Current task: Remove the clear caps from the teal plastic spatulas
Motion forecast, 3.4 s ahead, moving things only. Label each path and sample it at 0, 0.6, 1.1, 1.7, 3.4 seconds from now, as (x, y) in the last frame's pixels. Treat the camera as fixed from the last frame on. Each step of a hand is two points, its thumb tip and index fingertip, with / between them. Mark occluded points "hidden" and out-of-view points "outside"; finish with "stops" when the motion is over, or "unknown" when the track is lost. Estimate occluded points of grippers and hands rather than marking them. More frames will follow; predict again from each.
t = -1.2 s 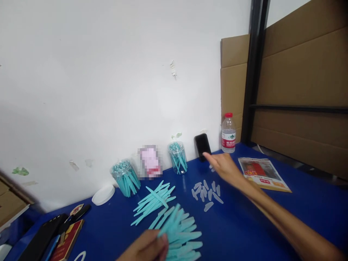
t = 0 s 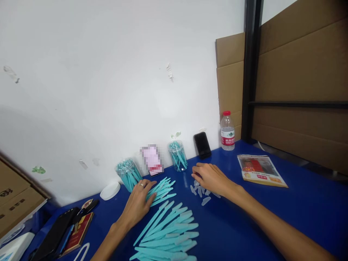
small bunch of teal spatulas: (154, 222) (165, 215) (173, 202) (177, 212) hidden
left hand: (155, 193)/(158, 185) (161, 225)/(164, 218) (167, 214)/(167, 200) (178, 217)/(180, 228) outside/(149, 248)
right hand: (194, 173)/(197, 178) (190, 224)/(185, 218) (182, 171)/(176, 172) (173, 190)/(179, 200) (189, 210)/(189, 209)

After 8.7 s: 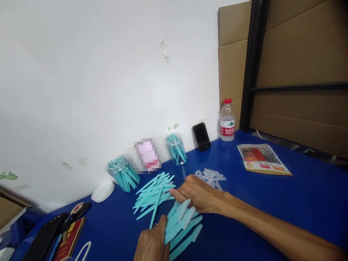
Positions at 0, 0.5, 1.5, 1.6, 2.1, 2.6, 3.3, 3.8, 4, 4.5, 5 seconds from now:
small bunch of teal spatulas: (176, 223) (135, 199) (150, 189) (140, 189) (185, 228) (168, 208) (153, 190) hidden hidden hidden hidden
left hand: (163, 234)/(171, 221) (146, 206)/(141, 222) (142, 196)/(149, 184) (150, 195)/(155, 206) unknown
right hand: (172, 192)/(192, 205) (192, 160)/(208, 172) (194, 164)/(196, 167) (188, 165)/(187, 169) (171, 203)/(192, 213) (197, 161)/(207, 168) (201, 167)/(203, 169) (196, 168)/(197, 171) (193, 179)/(194, 181) (192, 183)/(193, 186) (172, 180)/(171, 170)

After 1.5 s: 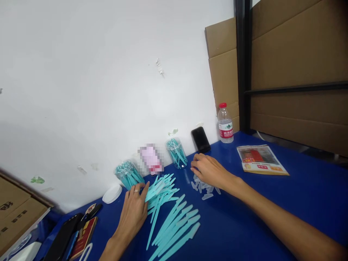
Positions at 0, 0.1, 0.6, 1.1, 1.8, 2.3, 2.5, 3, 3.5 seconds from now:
small bunch of teal spatulas: (152, 191) (142, 191) (180, 224) (167, 207) (154, 192) hidden hidden hidden hidden
left hand: (145, 197)/(151, 187) (151, 196)/(156, 206) unknown
right hand: (191, 167)/(193, 170) (184, 168)/(184, 172) (168, 202)/(188, 211) (195, 164)/(204, 171) (199, 170)/(201, 172) (193, 171)/(194, 173) (190, 181)/(192, 183) (189, 185)/(191, 188) (172, 183)/(172, 173)

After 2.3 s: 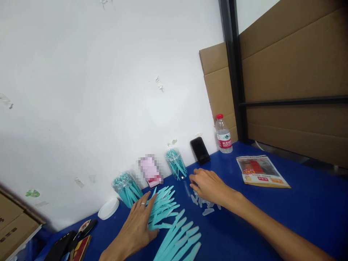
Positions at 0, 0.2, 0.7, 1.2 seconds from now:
left hand: (153, 229)/(156, 197) (159, 226)/(158, 189) (152, 227)/(157, 197) (143, 229)/(150, 212)
right hand: (193, 183)/(195, 185) (190, 194)/(192, 195) (189, 198)/(191, 201) (172, 195)/(172, 184)

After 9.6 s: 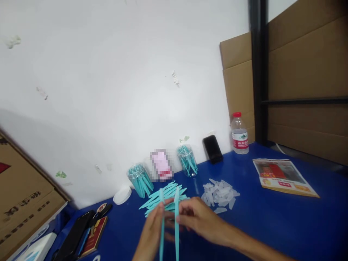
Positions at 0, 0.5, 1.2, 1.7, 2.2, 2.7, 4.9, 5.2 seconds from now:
clear plastic jar: (188, 161) (188, 161) (188, 161) (188, 161) (186, 162) (192, 257) (186, 245) (182, 250)
teal plastic spatula: (177, 221) (185, 230) (159, 207) hidden hidden hidden hidden hidden
teal plastic spatula: (162, 223) (182, 228) (157, 205) hidden hidden hidden hidden hidden
large bundle of teal spatulas: (188, 161) (188, 161) (188, 161) (188, 161) (186, 162) (187, 260) (195, 244) (195, 244)
right hand: (179, 217)/(183, 225) (179, 213)/(184, 218) (210, 167)/(220, 177) (202, 170)/(204, 165) (179, 165)/(189, 155) outside/(187, 245) unknown

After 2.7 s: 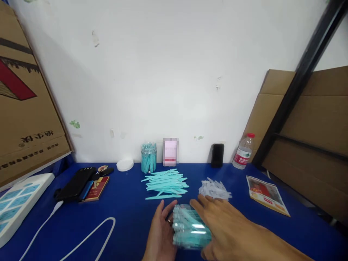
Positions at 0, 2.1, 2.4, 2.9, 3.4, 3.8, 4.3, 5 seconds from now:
clear plastic jar: (195, 227) (193, 217) (188, 220) (185, 215) (187, 213) (185, 221) (172, 220) (135, 224)
large bundle of teal spatulas: (190, 228) (200, 219) (198, 219) (196, 215) (202, 214) (206, 221) (201, 224) (188, 224)
white cable: (108, 220) (108, 220) (108, 220) (108, 220) (108, 220) (108, 220) (120, 196) (93, 206)
left hand: (166, 201)/(177, 201) (184, 235)/(199, 195) (180, 241)/(192, 197) (179, 236)/(191, 194) (184, 235)/(197, 192) (181, 244)/(194, 196) (170, 248)/(189, 202) (122, 245)/(146, 202)

